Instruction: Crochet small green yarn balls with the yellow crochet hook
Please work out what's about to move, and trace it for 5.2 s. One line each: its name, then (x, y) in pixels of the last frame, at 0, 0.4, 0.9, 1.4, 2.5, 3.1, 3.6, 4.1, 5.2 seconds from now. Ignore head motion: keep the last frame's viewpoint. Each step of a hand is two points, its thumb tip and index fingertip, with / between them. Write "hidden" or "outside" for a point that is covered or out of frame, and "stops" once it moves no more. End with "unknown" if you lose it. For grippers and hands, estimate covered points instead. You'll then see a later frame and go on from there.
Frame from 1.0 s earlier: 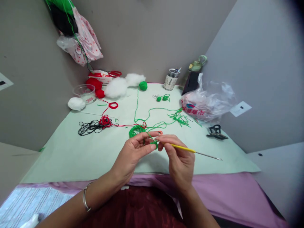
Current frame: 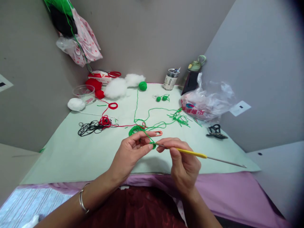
yellow crochet hook: (191, 153) (172, 174) (191, 152) (187, 150) (191, 149) (191, 148) (188, 141) (184, 152) (194, 147)
left hand: (156, 143)/(156, 135) (155, 144)/(154, 133) (155, 144)/(155, 131) (160, 145)/(160, 133) (156, 145)/(157, 136) (156, 143)/(159, 132) (159, 145)/(162, 133) (159, 143)/(159, 133) (156, 141)/(159, 133)
right hand: (171, 147)/(163, 146) (159, 153)/(152, 147) (173, 147)/(166, 145) (165, 145)/(158, 143) (173, 146)/(164, 146) (171, 143)/(163, 143) (177, 139)/(170, 141) (163, 147)/(157, 143) (172, 142)/(165, 141)

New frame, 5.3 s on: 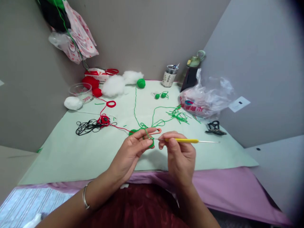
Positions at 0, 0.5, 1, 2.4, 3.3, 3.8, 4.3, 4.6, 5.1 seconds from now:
yellow crochet hook: (186, 141) (177, 150) (190, 139) (188, 163) (171, 168) (182, 145) (183, 136) (182, 140) (150, 124)
small green crochet piece: (152, 143) (154, 146) (151, 145) (155, 146) (152, 141) (153, 143) (153, 144) (153, 144) (146, 136)
left hand: (156, 140)/(157, 130) (158, 141)/(159, 131) (157, 140)/(159, 132) (158, 146)/(159, 133) (158, 142)/(160, 130) (159, 145)/(160, 132) (160, 147)/(162, 134) (158, 140)/(158, 139) (145, 127)/(143, 130)
right hand: (170, 138)/(163, 138) (159, 143)/(157, 141) (175, 136)/(167, 139) (163, 152)/(155, 148) (159, 146)/(154, 141) (164, 141)/(157, 141) (174, 135)/(167, 139) (165, 137)/(158, 139) (149, 139)/(150, 136)

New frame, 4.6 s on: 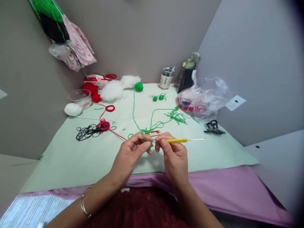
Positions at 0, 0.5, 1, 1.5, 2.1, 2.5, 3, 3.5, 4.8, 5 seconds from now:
yellow crochet hook: (177, 141) (146, 127) (150, 135) (156, 144) (164, 159) (153, 126) (140, 128) (138, 128) (130, 127) (130, 129)
small green crochet piece: (150, 146) (142, 139) (146, 140) (143, 140) (146, 139) (146, 119) (140, 116) stops
left hand: (154, 142)/(154, 141) (141, 130)/(140, 133) (145, 133)/(142, 134) (148, 131)/(143, 134) (151, 130)/(147, 140) (147, 114)/(141, 118) (142, 115)/(141, 114) (142, 116)/(138, 117) (139, 116)/(137, 118) (137, 115)/(134, 119)
right hand: (160, 139)/(154, 141) (145, 141)/(146, 138) (151, 139)/(149, 145) (147, 143)/(142, 143) (158, 132)/(156, 140) (150, 119)/(149, 123) (144, 112)/(145, 115) (140, 110)/(141, 116) stops

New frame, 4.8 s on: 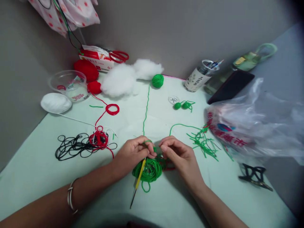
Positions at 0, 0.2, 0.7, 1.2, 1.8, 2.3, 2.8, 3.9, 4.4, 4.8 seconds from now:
yellow crochet hook: (140, 174) (139, 178) (137, 176) (135, 177) stops
right hand: (161, 144)/(162, 152) (161, 146)/(160, 152) (157, 150)/(155, 155) (155, 154)/(149, 155) (155, 151)/(153, 155) (152, 150)/(155, 153) (153, 150)/(155, 154) (157, 153)/(155, 155) (158, 153)/(157, 156) (156, 154)/(155, 154)

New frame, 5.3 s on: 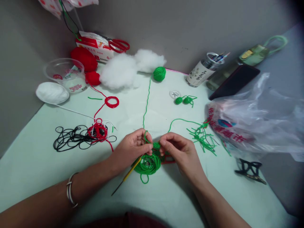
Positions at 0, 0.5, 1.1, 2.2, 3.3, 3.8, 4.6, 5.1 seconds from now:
yellow crochet hook: (132, 169) (133, 167) (132, 167) (131, 172) (132, 172) (128, 174) (128, 175) (132, 170)
left hand: (156, 147)/(152, 143) (156, 145)/(155, 150) (156, 145)/(150, 145) (156, 145)/(151, 147) (154, 147)/(151, 148) (152, 149)/(150, 155) (154, 151)/(152, 156) (156, 146)/(151, 149)
right hand: (160, 139)/(160, 144) (159, 144)/(157, 149) (158, 149)/(150, 147) (158, 150)/(153, 144) (159, 148)/(153, 150) (154, 148)/(156, 151) (157, 149)/(159, 151) (158, 148)/(157, 150)

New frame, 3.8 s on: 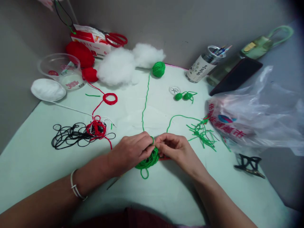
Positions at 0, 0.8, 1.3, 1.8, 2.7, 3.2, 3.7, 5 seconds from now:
yellow crochet hook: (127, 170) (127, 171) (131, 166) (131, 166) (135, 163) (132, 165) stops
left hand: (152, 145)/(149, 151) (153, 147)/(151, 152) (155, 142)/(150, 145) (156, 141)/(152, 145) (156, 144)/(153, 147) (156, 143)/(149, 142) (159, 141)/(151, 140) (155, 140)/(146, 140)

